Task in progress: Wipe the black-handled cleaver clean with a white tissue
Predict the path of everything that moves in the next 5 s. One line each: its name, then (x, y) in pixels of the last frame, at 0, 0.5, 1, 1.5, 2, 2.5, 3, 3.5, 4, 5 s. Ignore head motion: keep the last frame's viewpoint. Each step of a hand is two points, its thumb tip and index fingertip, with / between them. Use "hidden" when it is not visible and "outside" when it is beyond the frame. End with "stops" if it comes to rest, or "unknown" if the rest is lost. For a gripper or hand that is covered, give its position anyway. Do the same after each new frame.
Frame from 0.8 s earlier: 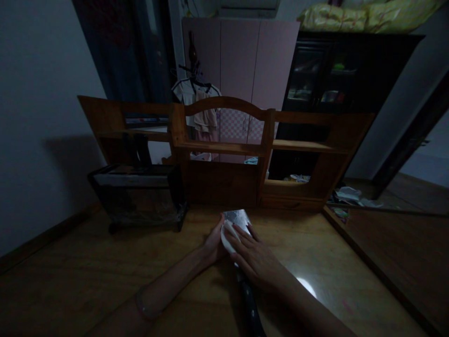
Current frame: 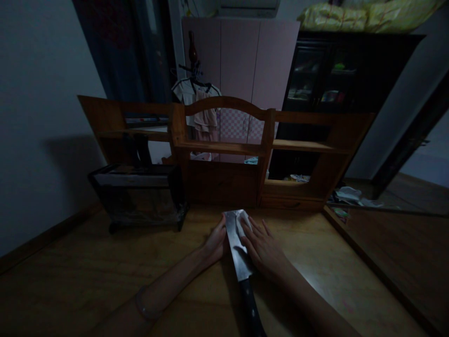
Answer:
white tissue: (241, 223) (231, 232) (236, 231) (252, 223) (254, 221) (249, 227) (249, 227) (236, 235) (231, 236) (237, 232)
right hand: (243, 241)/(238, 222) (239, 249)/(232, 225) (241, 243)/(234, 224) (251, 233)/(252, 217) (257, 230)/(251, 212) (255, 232)/(248, 216) (254, 232)/(246, 217) (245, 243)/(235, 223) (241, 249)/(229, 230) (246, 243)/(235, 225)

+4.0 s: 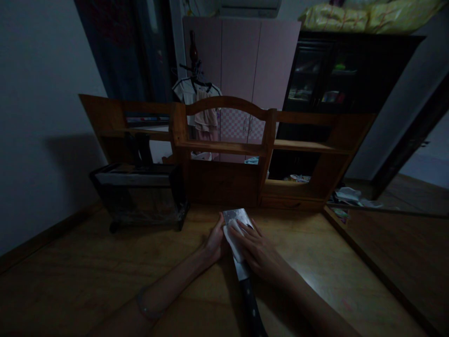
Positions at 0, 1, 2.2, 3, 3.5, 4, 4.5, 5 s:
white tissue: (232, 236) (238, 232) (244, 229) (245, 229) (237, 235) (235, 236) (236, 234) (243, 231)
left hand: (225, 214)/(245, 220) (226, 214)/(246, 220) (234, 217)/(246, 220) stops
right hand: (242, 249)/(229, 229) (247, 243)/(235, 224) (249, 239)/(241, 223) (249, 239)/(241, 224) (245, 246)/(233, 228) (242, 249)/(231, 230) (242, 248)/(232, 228) (247, 242)/(238, 229)

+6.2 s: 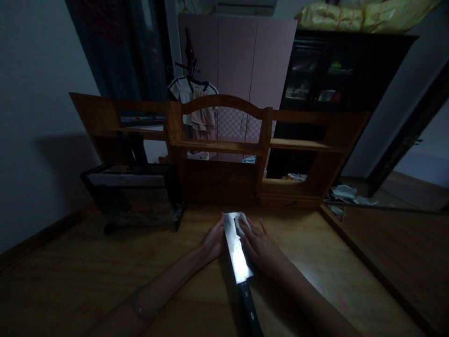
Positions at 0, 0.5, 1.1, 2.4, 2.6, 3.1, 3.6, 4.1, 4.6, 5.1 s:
black-handled cleaver: (241, 270) (240, 269) (239, 270) (245, 274) (245, 278) stops
white tissue: (241, 225) (243, 228) (236, 238) (243, 220) (234, 223) (241, 221) (244, 221) (233, 222) (248, 218) (249, 219)
left hand: (226, 214)/(244, 219) (226, 213)/(244, 222) (224, 214)/(242, 225) (243, 250)/(247, 235) (244, 255)/(250, 238) (245, 254)/(251, 233) (245, 256)/(249, 238) (244, 259)/(251, 247) (245, 256)/(250, 238) (245, 256)/(250, 237)
right hand: (243, 239)/(236, 222) (246, 236)/(239, 229) (238, 252)/(227, 236) (245, 232)/(238, 218) (239, 238)/(231, 222) (243, 234)/(237, 217) (244, 234)/(239, 218) (237, 237)/(232, 218) (249, 229)/(245, 214) (248, 228)/(245, 214)

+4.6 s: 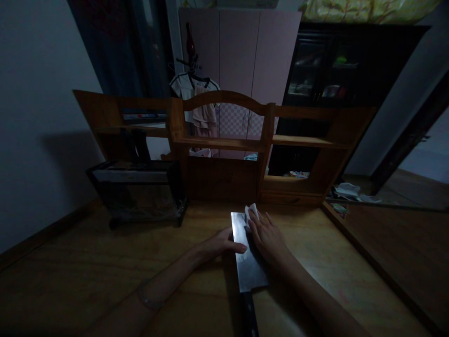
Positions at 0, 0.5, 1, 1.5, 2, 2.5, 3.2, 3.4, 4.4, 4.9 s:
black-handled cleaver: (248, 273) (248, 273) (248, 273) (244, 267) (243, 264) (241, 264) (242, 264) (242, 265) (244, 265) (242, 256)
white tissue: (250, 214) (252, 215) (235, 216) (245, 213) (245, 216) (235, 222) (249, 219) (249, 222) (235, 218) (235, 218)
left hand: (247, 250)/(252, 234) (247, 251)/(252, 233) (247, 253)/(253, 239) (243, 244)/(246, 231) (244, 230)/(247, 227) (231, 213)/(248, 223) (232, 213)/(249, 218) (232, 213)/(249, 219) (233, 212)/(249, 216) (227, 210)/(243, 214)
right hand: (251, 225)/(247, 210) (251, 224)/(248, 210) (239, 233)/(233, 213) (245, 228)/(242, 211) (245, 229)/(242, 213) (237, 240)/(228, 221) (247, 226)/(244, 216) (249, 225)/(246, 223) (238, 238)/(233, 215) (241, 237)/(234, 219)

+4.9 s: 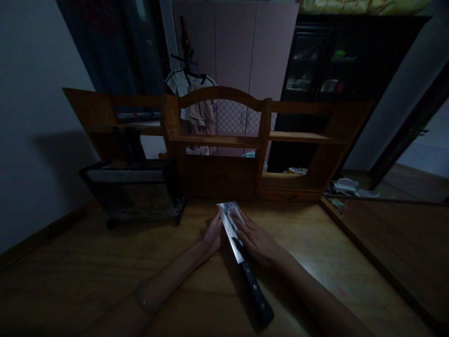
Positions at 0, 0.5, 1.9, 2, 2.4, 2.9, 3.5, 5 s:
black-handled cleaver: (239, 254) (238, 250) (238, 247) (239, 248) (238, 246) (237, 247) (232, 242) (231, 243)
white tissue: (232, 215) (232, 223) (245, 211) (240, 217) (228, 230) (243, 219) (225, 234) (230, 228)
left hand: (224, 208)/(241, 212) (222, 208)/(238, 212) (224, 210)/(237, 211) (223, 210)/(236, 212) (221, 210)/(235, 215) (222, 209)/(236, 210) (214, 207)/(232, 209) (212, 208)/(226, 207)
right hand: (238, 235)/(231, 216) (239, 233)/(229, 217) (245, 225)/(243, 207) (242, 231)/(236, 211) (234, 242)/(225, 224) (244, 228)/(239, 212) (233, 244)/(222, 228) (236, 240)/(226, 222)

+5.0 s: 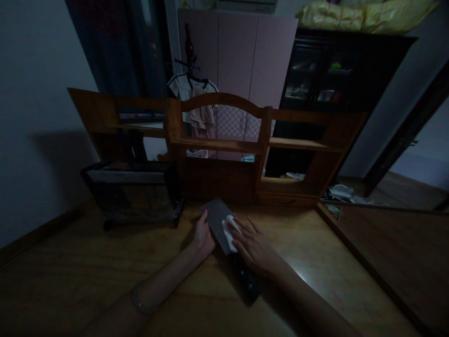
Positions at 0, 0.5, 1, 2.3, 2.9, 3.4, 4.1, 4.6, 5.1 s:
white tissue: (229, 231) (237, 226) (222, 238) (235, 230) (223, 240) (231, 233) (237, 225) (230, 230) (237, 226)
right hand: (235, 244)/(225, 225) (238, 237)/(233, 219) (233, 252)/(219, 238) (244, 237)/(231, 226) (235, 255)/(221, 238) (241, 246)/(228, 230) (242, 237)/(233, 221) (237, 247)/(226, 229) (238, 241)/(233, 222)

